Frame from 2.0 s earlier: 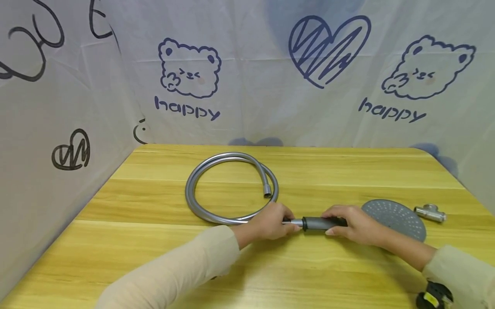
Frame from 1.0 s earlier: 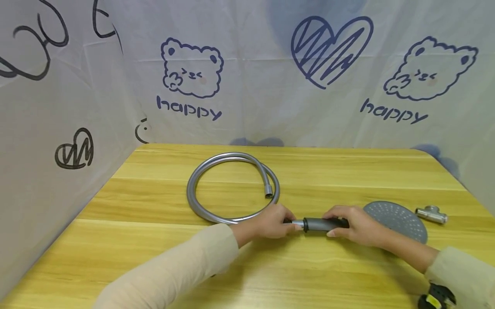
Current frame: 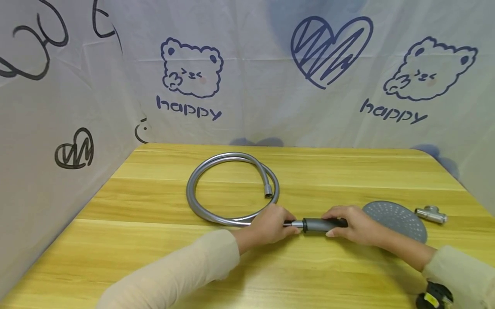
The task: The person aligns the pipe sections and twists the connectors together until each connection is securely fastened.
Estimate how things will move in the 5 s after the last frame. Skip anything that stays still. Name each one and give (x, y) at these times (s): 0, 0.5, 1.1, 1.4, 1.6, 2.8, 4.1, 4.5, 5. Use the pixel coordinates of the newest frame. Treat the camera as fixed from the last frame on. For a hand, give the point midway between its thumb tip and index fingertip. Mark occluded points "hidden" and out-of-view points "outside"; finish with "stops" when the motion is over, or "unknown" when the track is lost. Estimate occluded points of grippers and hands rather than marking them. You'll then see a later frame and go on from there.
coiled silver shower hose: (254, 215) (254, 215) (264, 210) stops
left hand: (294, 226) (294, 227) (276, 208) (265, 201) (259, 195) (262, 179) (266, 185) stops
right hand: (316, 223) (317, 225) (323, 215) (328, 210) (335, 206) (368, 191) (393, 189) (402, 192) (415, 197)

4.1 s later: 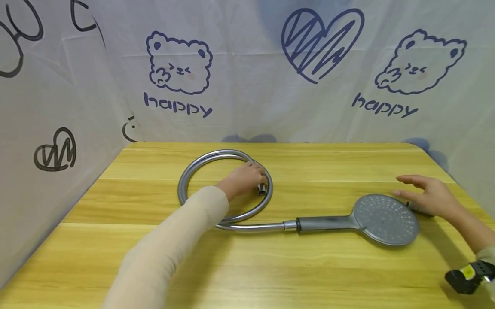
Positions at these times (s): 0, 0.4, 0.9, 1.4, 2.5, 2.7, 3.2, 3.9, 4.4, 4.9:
coiled silver shower hose: (256, 211) (256, 211) (256, 210) (255, 210) (254, 216) (253, 219) stops
metal T-shaped valve connector: (418, 208) (418, 208) (418, 208) (420, 206) (421, 205) (420, 206) (419, 206) (415, 205) (411, 193) (396, 187)
right hand: (385, 184) (394, 186) (406, 191) (411, 198) (411, 204) (411, 203) (410, 204) (406, 202) (403, 191) (388, 185)

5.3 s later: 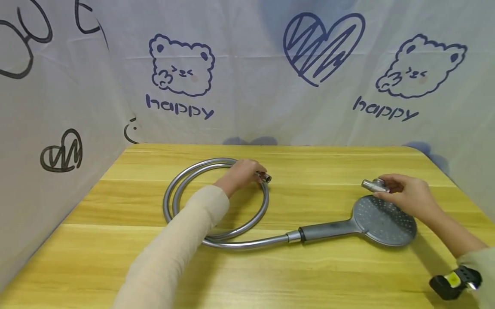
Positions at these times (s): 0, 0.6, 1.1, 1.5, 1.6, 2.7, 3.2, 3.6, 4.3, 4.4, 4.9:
metal T-shaped valve connector: (376, 186) (351, 184) (333, 184) (324, 186) (322, 186) (302, 176) (292, 175) (288, 174) (291, 169) stops
left hand: (263, 177) (263, 177) (266, 176) (265, 173) (265, 174) (268, 172) (268, 172) (269, 171) (272, 165) stops
right hand: (369, 186) (345, 183) (328, 183) (320, 185) (319, 184) (298, 175) (289, 174) (286, 174) (287, 168) stops

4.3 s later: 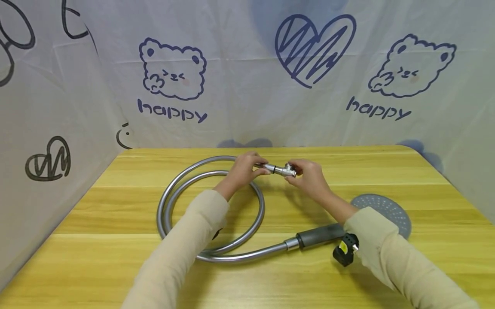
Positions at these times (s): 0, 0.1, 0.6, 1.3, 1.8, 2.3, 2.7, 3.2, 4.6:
coiled silver shower hose: (251, 232) (251, 232) (251, 232) (251, 238) (252, 241) stops
left hand: (267, 167) (267, 167) (267, 165) (266, 168) (264, 168) (262, 169) (259, 173) (261, 168) (261, 169)

